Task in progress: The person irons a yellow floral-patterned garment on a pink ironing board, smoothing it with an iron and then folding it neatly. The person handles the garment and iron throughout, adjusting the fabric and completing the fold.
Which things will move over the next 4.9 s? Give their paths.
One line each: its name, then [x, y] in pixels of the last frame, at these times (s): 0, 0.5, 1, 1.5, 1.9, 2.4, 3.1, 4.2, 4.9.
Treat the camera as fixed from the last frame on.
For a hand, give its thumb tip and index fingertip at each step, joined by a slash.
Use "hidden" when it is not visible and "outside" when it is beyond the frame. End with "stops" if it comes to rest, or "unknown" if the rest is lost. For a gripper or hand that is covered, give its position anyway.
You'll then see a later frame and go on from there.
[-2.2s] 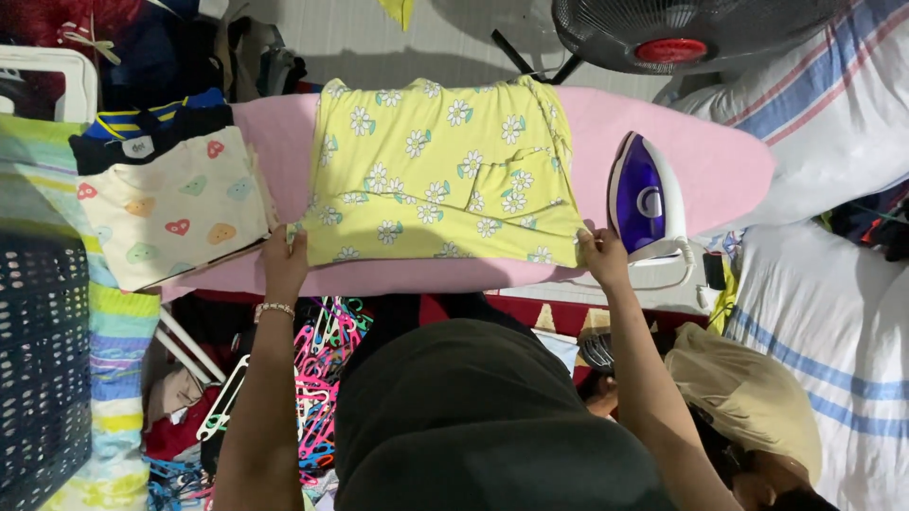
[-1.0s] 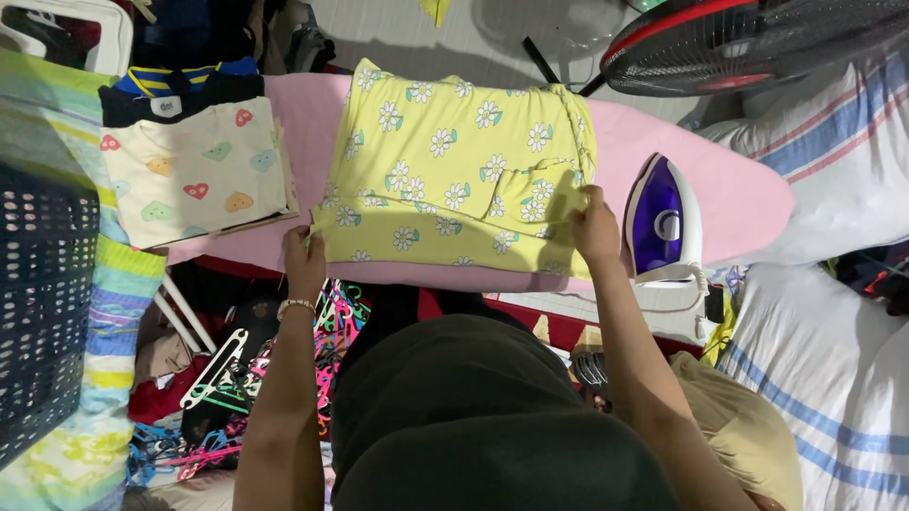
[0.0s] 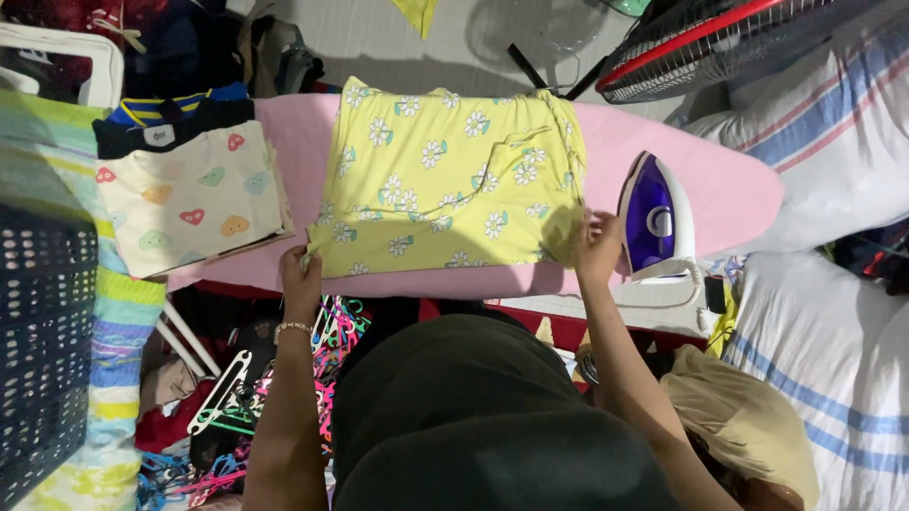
purple and white iron: [656, 217] [656, 217] [656, 217] [656, 217] [656, 217] [658, 210] [621, 219] [454, 236] [441, 237]
left hand: [316, 255]/[307, 249] [319, 255]/[309, 249] [312, 253]/[304, 249] [301, 250]/[292, 241] [307, 254]/[303, 243] [292, 294]/[268, 296] [319, 266]/[299, 260] [297, 253]/[295, 251] [357, 220]/[358, 211]
right hand: [582, 220]/[595, 212] [570, 262]/[585, 263] [589, 233]/[600, 232] [602, 241]/[609, 249] [599, 248]/[612, 256] [621, 234]/[643, 211] [623, 197]/[644, 211] [435, 242]/[461, 232] [417, 251]/[430, 227]

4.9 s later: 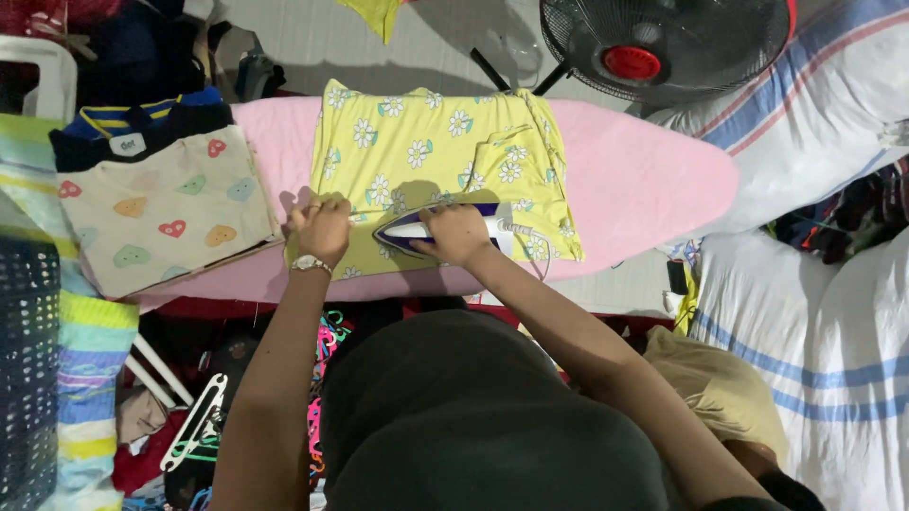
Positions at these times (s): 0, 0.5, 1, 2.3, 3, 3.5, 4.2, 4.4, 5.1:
purple and white iron: [440, 231] [436, 234] [538, 237] [666, 225] stops
left hand: [347, 223]/[346, 214] [338, 231]/[325, 222] [332, 235]/[318, 228] [446, 208]/[436, 188] [463, 219]/[461, 220] [395, 251]/[390, 231] [326, 222]/[325, 218] [334, 234]/[298, 218] [299, 257]/[277, 236]
right hand: [417, 247]/[427, 223] [405, 250]/[426, 233] [514, 233]/[536, 227] [562, 244]/[574, 239] [595, 246]/[591, 251] [588, 256]/[587, 256] [585, 252]/[583, 252] [585, 255]/[582, 253] [597, 244]/[594, 267]

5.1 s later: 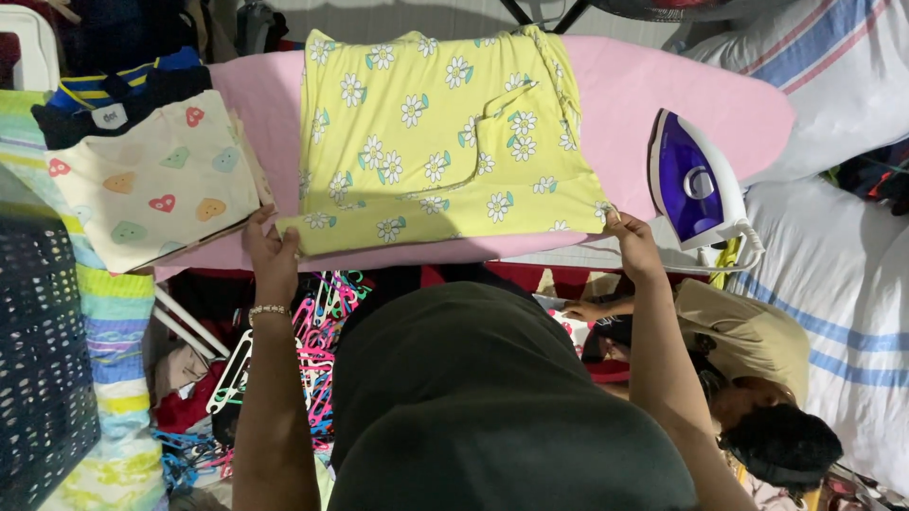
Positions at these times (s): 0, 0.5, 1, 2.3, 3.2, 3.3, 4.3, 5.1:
yellow floral shirt: [440, 142] [441, 146] [441, 147] [442, 121] [442, 179] [438, 176] [436, 178] [449, 187]
left hand: [287, 229]/[263, 207] [301, 240]/[291, 223] [303, 226]/[276, 209] [271, 21]/[276, 31] [323, 202]/[314, 183] [320, 195]/[311, 173] [336, 234]/[335, 222] [301, 136]/[286, 138]
right hand: [609, 207]/[605, 232] [598, 220]/[603, 222] [591, 205]/[605, 179] outside/[604, 1] [568, 137]/[585, 121] [555, 105]/[568, 87] [529, 252]/[538, 241] [569, 124]/[572, 104]

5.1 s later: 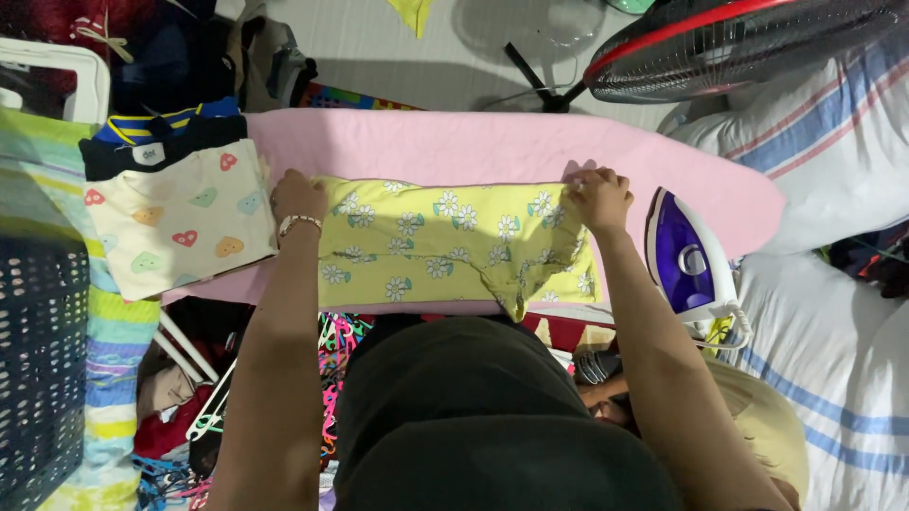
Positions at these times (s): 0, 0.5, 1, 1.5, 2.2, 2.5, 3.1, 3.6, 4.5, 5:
yellow floral shirt: [454, 244] [447, 240] [453, 231] [444, 228] [438, 228] [441, 227] stops
left hand: [320, 186]/[306, 186] [274, 176]/[286, 184] [334, 177]/[301, 156] [516, 299]/[520, 294] [542, 267]/[545, 263] [516, 272]/[519, 247] [378, 240]/[353, 215] stops
right hand: [572, 196]/[576, 178] [597, 176]/[601, 179] [599, 172]/[613, 165] [576, 272]/[574, 267] [411, 258]/[430, 257] [423, 256]/[439, 256] [395, 241]/[413, 255] [410, 222]/[422, 226] [463, 234]/[492, 217] [523, 251]/[552, 226]

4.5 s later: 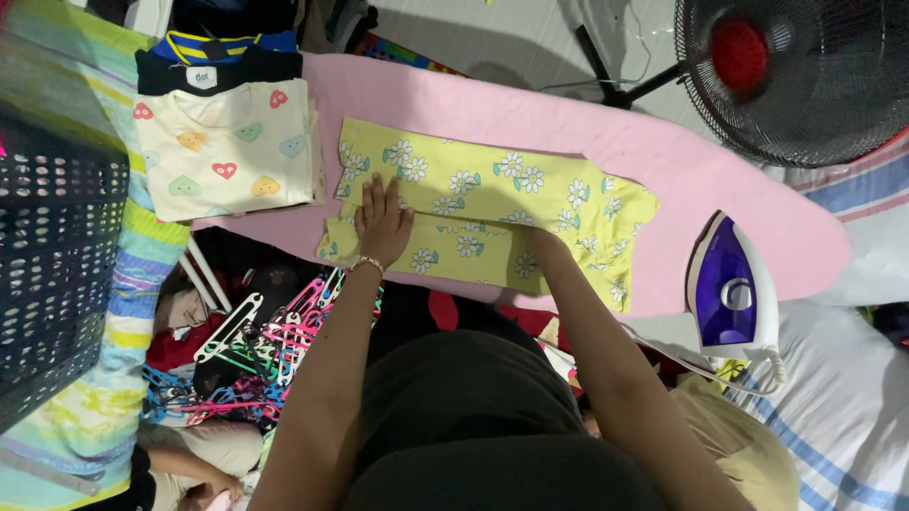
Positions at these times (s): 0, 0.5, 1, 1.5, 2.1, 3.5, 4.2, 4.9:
left hand: [411, 206]/[395, 178] [411, 206]/[396, 178] [410, 207]/[396, 178] [412, 208]/[397, 178] [541, 262]/[537, 235] [443, 277]/[438, 253] [619, 321]/[628, 290] [643, 307]/[649, 297]
right hand: [501, 223]/[534, 210] [559, 253]/[595, 232] [599, 278]/[636, 253] [590, 231]/[628, 205] [648, 254]/[657, 240] [626, 216]/[648, 190] [671, 237]/[682, 231] [666, 181]/[674, 185]

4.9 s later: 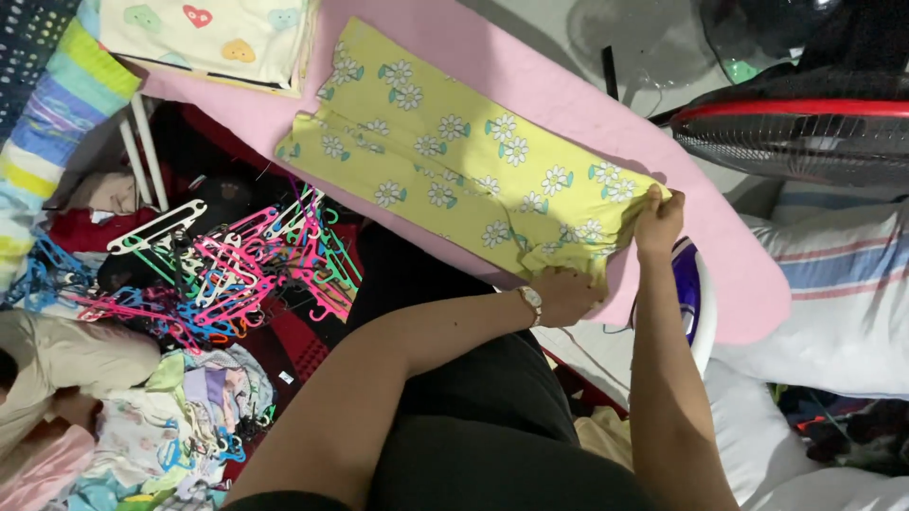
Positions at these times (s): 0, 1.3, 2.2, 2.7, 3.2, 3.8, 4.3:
yellow floral shirt: [466, 165] [408, 161] [406, 153] [417, 159] [412, 163] [403, 163] [397, 166]
left hand: [586, 305]/[594, 298] [341, 176]/[353, 177] [374, 215]/[365, 219] [437, 241]/[429, 238] [404, 214]/[391, 224] [406, 213]/[385, 222] [380, 221]/[352, 180]
right hand: [645, 185]/[651, 193] [408, 66]/[440, 66] [528, 40]/[520, 47] [507, 118]/[520, 140] [466, 95]/[487, 93] [423, 80]/[442, 82] [432, 152]/[427, 130]

